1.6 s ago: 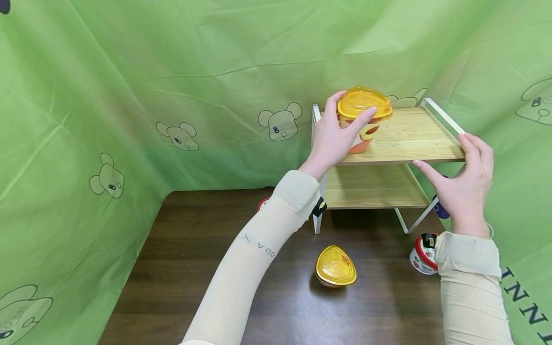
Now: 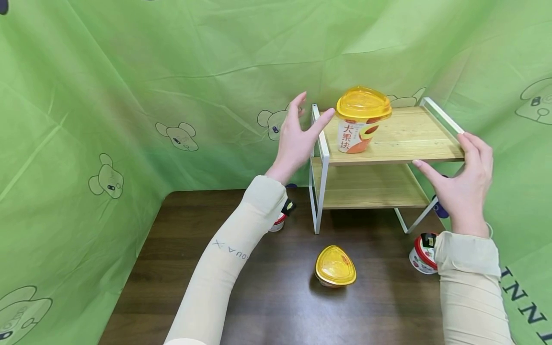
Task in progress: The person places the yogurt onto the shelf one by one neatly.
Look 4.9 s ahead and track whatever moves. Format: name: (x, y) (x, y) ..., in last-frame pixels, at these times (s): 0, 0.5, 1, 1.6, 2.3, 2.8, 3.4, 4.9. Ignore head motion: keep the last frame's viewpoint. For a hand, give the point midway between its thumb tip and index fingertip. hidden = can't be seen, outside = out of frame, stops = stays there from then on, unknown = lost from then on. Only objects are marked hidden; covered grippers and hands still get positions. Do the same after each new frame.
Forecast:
left hand: (324, 98) (309, 108) (299, 118) (289, 133) (280, 156) (275, 168) (272, 183) (278, 209)

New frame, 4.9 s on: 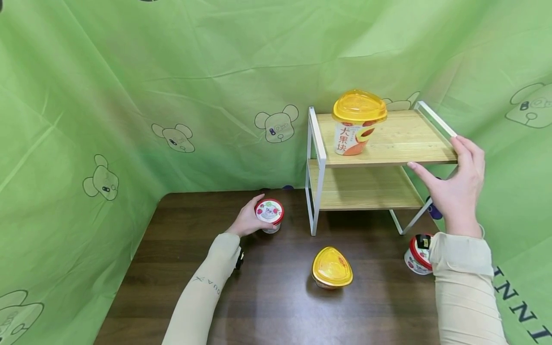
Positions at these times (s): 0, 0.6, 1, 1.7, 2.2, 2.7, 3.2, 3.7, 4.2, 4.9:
red-rimmed strawberry yogurt cup: (269, 216) (270, 216) (269, 217) (269, 216) (270, 210) (270, 207) (273, 207) (277, 205) (282, 203) (284, 204)
left hand: (275, 211) (275, 213) (275, 217) (275, 214) (275, 207) (275, 203) (279, 204) (284, 201) stops

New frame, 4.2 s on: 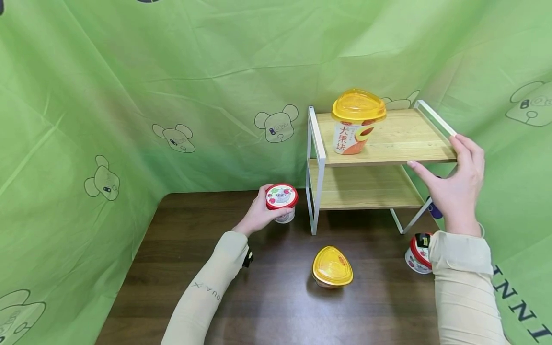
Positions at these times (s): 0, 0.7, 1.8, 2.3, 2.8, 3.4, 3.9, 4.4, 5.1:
red-rimmed strawberry yogurt cup: (282, 202) (284, 204) (291, 206) (294, 210) (299, 214) (305, 219) (312, 221) (319, 221) (326, 220)
left hand: (287, 198) (288, 199) (296, 204) (299, 208) (305, 212) (310, 218) (317, 220) (325, 224) (332, 223)

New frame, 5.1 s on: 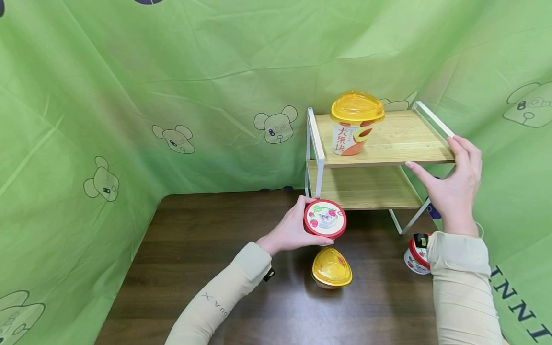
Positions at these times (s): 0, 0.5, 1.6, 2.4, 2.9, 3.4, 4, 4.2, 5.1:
red-rimmed strawberry yogurt cup: (325, 220) (330, 221) (346, 217) (350, 214) (352, 208) (354, 202) (355, 197) (356, 194) (357, 186)
left hand: (331, 223) (336, 224) (351, 220) (356, 215) (357, 209) (360, 202) (359, 197) (360, 195) (363, 184)

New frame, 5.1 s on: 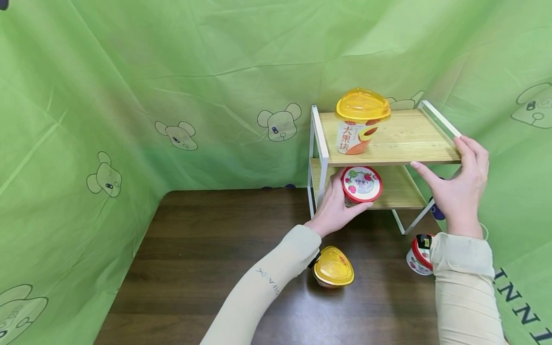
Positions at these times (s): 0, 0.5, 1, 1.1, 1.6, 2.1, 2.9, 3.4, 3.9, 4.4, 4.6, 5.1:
red-rimmed strawberry yogurt cup: (361, 186) (359, 184) (354, 181) stops
left hand: (367, 184) (364, 180) (359, 174) (359, 174) (356, 172) (360, 174) (371, 187) (372, 198) (367, 203) (357, 195) (351, 187) (344, 171)

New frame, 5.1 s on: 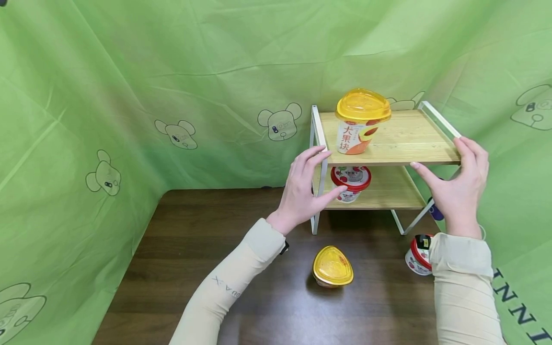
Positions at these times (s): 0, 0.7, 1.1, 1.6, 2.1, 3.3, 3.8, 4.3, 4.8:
left hand: (344, 171) (345, 157) stops
right hand: (442, 151) (442, 151) (443, 152) (441, 152) (443, 153) (429, 158) (415, 167) (399, 178) (383, 194)

